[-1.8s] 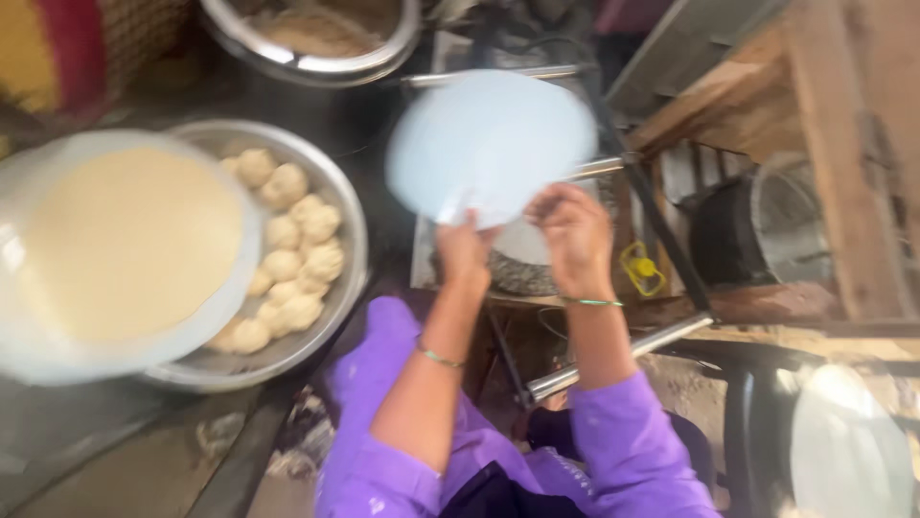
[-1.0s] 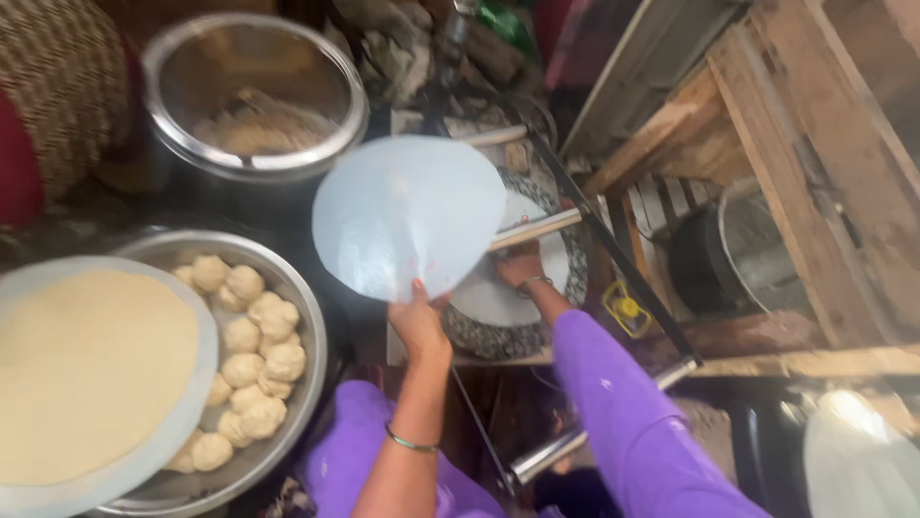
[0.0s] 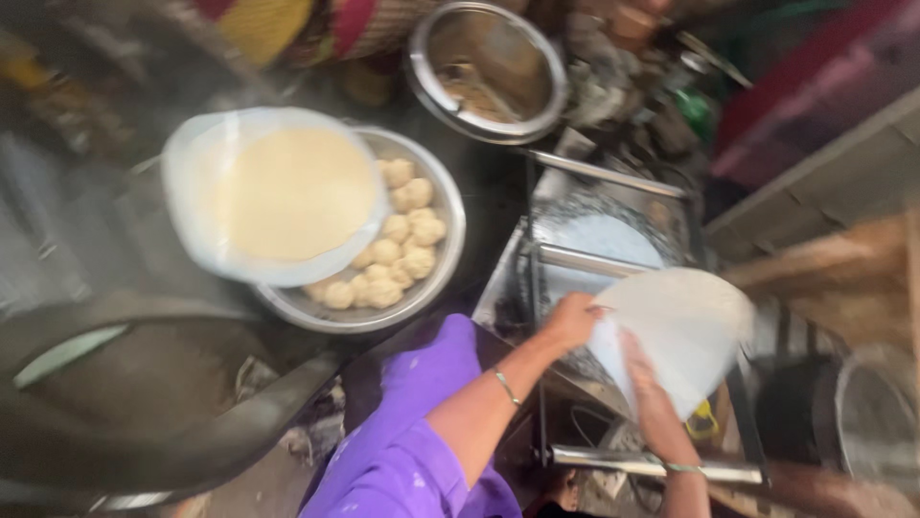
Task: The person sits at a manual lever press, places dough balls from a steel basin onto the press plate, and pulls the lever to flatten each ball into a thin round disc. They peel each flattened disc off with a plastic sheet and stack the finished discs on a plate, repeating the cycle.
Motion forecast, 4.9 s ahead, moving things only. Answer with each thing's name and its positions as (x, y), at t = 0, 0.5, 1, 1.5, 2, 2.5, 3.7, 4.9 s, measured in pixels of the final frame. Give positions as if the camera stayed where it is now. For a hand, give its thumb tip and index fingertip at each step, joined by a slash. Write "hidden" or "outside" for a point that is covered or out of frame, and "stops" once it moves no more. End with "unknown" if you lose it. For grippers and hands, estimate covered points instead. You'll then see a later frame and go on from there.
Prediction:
round translucent plastic sheet: (676, 338) (639, 280) (634, 286) (620, 279) (642, 291) (545, 203) (548, 228) (657, 359)
piece of dough: hidden hidden hidden hidden (385, 233) (654, 319) hidden (612, 298)
left hand: (605, 309)/(601, 312) (593, 279)/(594, 278) (597, 268)/(597, 265) (592, 276)/(592, 276) (615, 307)/(613, 309) (525, 253)/(521, 249) (533, 262)/(527, 259) (588, 277)/(587, 278)
right hand: (640, 373)/(628, 344) (621, 322)/(629, 296) (345, 296)/(358, 281) (331, 292)/(337, 267) (387, 231)/(382, 221) (653, 313)/(654, 305) (576, 283)/(605, 247) (697, 424)/(694, 410)

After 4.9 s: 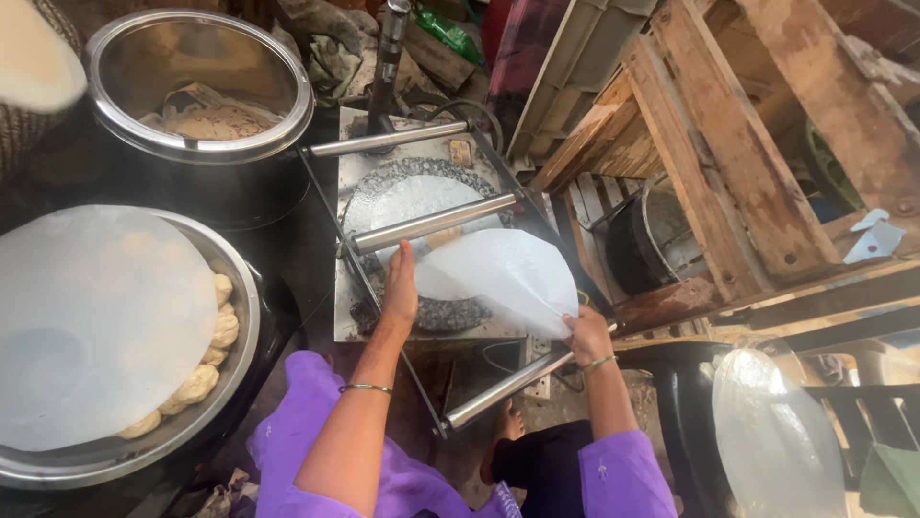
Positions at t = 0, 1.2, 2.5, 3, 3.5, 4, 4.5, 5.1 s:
round translucent plastic sheet: (503, 276) (437, 231) (437, 241) stops
press frame with steel roller and handle: (434, 223) (434, 223) (489, 239) (484, 224) (463, 228) (453, 239) (466, 249) (454, 245)
lever with black grip: hidden hidden (670, 384) (692, 369) (671, 358) (677, 377) (661, 370) (651, 363)
left hand: (403, 241)/(411, 239) (406, 244)/(409, 252) (501, 417)/(486, 409) (501, 414)/(484, 401) (488, 409)/(482, 399) (475, 408)/(471, 399) (465, 414)/(461, 401) (475, 412)/(462, 402)
right hand: (560, 308)/(553, 298) (405, 257)/(431, 221) (665, 356)/(678, 368) (687, 339)/(726, 360) (656, 333)/(664, 347) (662, 358)/(672, 366) (645, 352)/(654, 359) (633, 349)/(643, 354)

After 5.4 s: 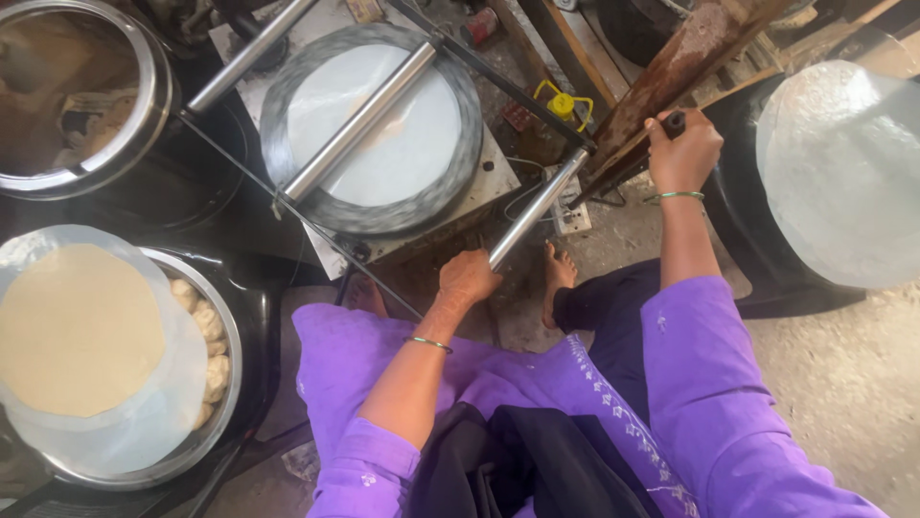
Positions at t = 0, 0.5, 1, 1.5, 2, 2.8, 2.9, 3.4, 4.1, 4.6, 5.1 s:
press frame with steel roller and handle: (359, 122) (360, 123) (360, 121) (360, 123) (361, 124) (361, 122) (362, 119) (360, 117) (360, 117) (357, 116) (340, 108)
lever with black grip: (673, 125) (682, 121) (676, 126) (676, 129) (675, 130) (718, 106) (734, 101) hidden hidden hidden hidden
left hand: (500, 276)/(484, 267) (506, 263)/(484, 271) (504, 265)/(481, 271) (502, 266)/(480, 273) (504, 266)/(481, 272) (509, 264)/(487, 272) (509, 264)/(488, 271) (509, 248)/(482, 253) (358, 277)/(348, 271) (331, 263)/(327, 260) (329, 235)/(333, 233)
right hand: (648, 120)/(663, 121) (657, 117)/(671, 119) (650, 122)/(663, 124) (650, 125)/(665, 129) (651, 128)/(666, 133) (696, 85)/(716, 75) (712, 79)/(759, 68) (646, 106)/(645, 110) (503, 254)/(493, 247) (501, 254)/(489, 251) (510, 237)/(497, 232)

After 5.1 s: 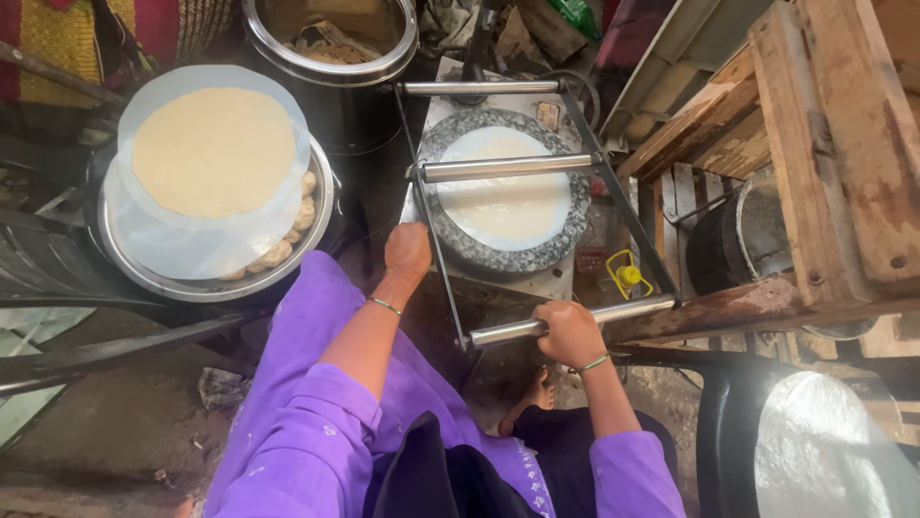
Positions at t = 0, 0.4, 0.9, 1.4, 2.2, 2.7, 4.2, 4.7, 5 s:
round translucent plastic sheet: (503, 189) (503, 189) (503, 189) (500, 189) (504, 193) (509, 225) (502, 202) (502, 186) (510, 179)
round translucent plastic sheet: hidden hidden hidden hidden hidden (509, 231) (574, 123) (230, 93) (207, 146)
piece of dough: (505, 190) (505, 190) (505, 190) (505, 190) (507, 198) (510, 225) (582, 111) (228, 98) (205, 150)
left hand: (420, 234)/(422, 235) (416, 239)/(418, 237) (427, 228)/(427, 219) (532, 265)/(528, 260) (523, 258)/(513, 242) (541, 264)/(533, 263) (451, 191)/(456, 192) (460, 199)/(466, 197) (459, 188)/(466, 184)
right hand: (547, 332)/(540, 321) (545, 335)/(537, 322) (526, 322)/(532, 307) (549, 194)/(560, 210) (552, 219)/(558, 225) (553, 251)/(556, 259) (621, 79)/(622, 55) (282, 88)/(289, 85) (424, 156)/(421, 147)

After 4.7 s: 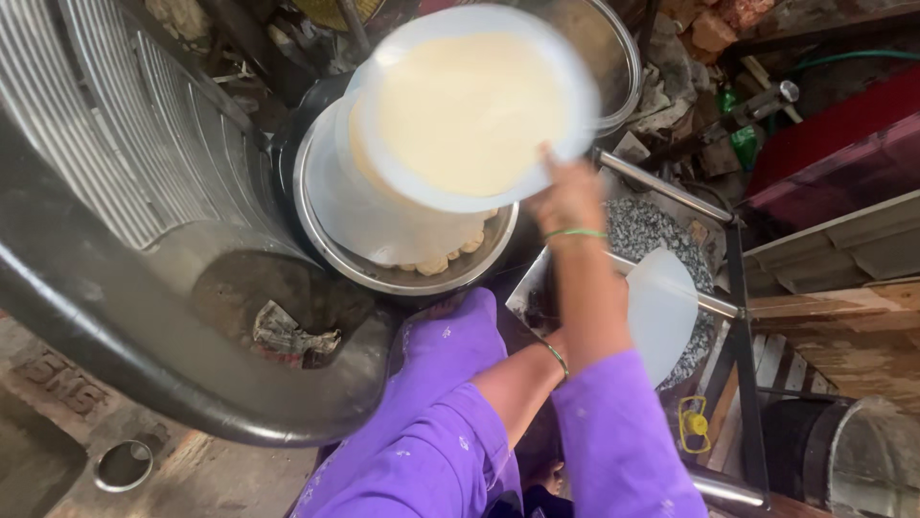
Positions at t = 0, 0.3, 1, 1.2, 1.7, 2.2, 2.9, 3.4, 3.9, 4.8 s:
round translucent plastic sheet: (661, 314) (674, 312) (658, 381) (645, 345) (641, 300) stops
round translucent plastic sheet: (474, 108) (416, 137) (416, 137) (416, 137) (416, 137) (416, 137) (416, 137) (417, 139) (437, 143) hidden
piece of dough: (471, 112) (414, 140) (414, 140) (414, 140) (414, 140) (414, 140) (414, 140) (418, 144) (433, 143) hidden
steel basin of dough balls: (407, 194) (407, 194) (407, 194) (407, 194) (407, 194) (407, 194) (412, 195) (414, 202) (521, 223) outside
flat dough disc on plastic sheets: (388, 201) (388, 201) (388, 201) (388, 201) (388, 201) (389, 235) (382, 235) (372, 224) (374, 194) hidden
left hand: (615, 304)/(619, 303) (619, 293)/(626, 292) (609, 322)/(606, 322) (602, 310)/(593, 294) (617, 260)/(588, 237) (476, 214)/(483, 214) (447, 208)/(465, 209) (440, 197)/(442, 201) (412, 206)/(407, 200) unknown
right hand: (545, 145)/(545, 138) (625, 264)/(621, 249) (690, 456)/(690, 441) (675, 417)/(681, 393) (674, 352)/(692, 355) (566, 257)/(576, 244) (484, 241)/(477, 250) (485, 249)/(478, 250) (552, 288)/(549, 284) outside

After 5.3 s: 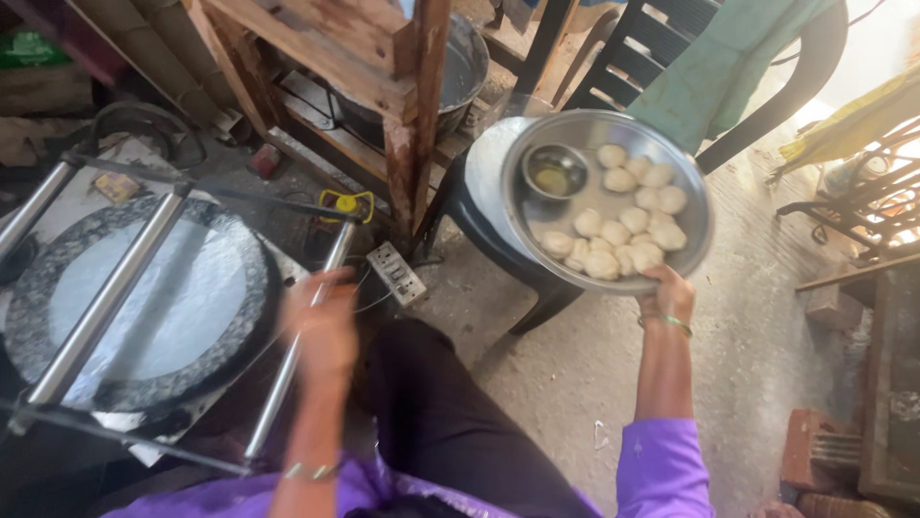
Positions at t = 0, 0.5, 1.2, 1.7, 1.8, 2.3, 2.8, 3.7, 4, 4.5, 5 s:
steel basin of dough balls: (607, 201) (685, 228) (663, 221) (637, 207) (622, 201) (571, 173) (601, 156) stops
stack of round plastic sheets: (496, 173) (546, 185) (502, 206) (484, 189) (460, 180) (429, 189) (518, 230) (539, 216) (530, 206) (692, 213) (649, 115)
round translucent plastic sheet: hidden hidden hidden hidden hidden hidden hidden hidden hidden (508, 237) (468, 215)
left hand: (335, 303)/(330, 291) (503, 211)/(481, 223) (426, 232)/(419, 231) (410, 236)/(398, 238) (367, 242)/(355, 243) (293, 275)/(278, 259) (435, 265)/(428, 257) (531, 283)/(519, 247) (515, 266)/(508, 247) (443, 248)/(439, 240) (406, 260)/(403, 249)
right hand: (651, 270)/(653, 259) (706, 320)/(711, 311) (679, 308)/(683, 300) (656, 289)/(657, 281) (643, 277)/(644, 269) (587, 233)/(584, 244) (609, 240)/(598, 231) (567, 267)/(566, 252) (545, 268)/(543, 257) (798, 180)/(781, 164) (711, 100)/(714, 92)

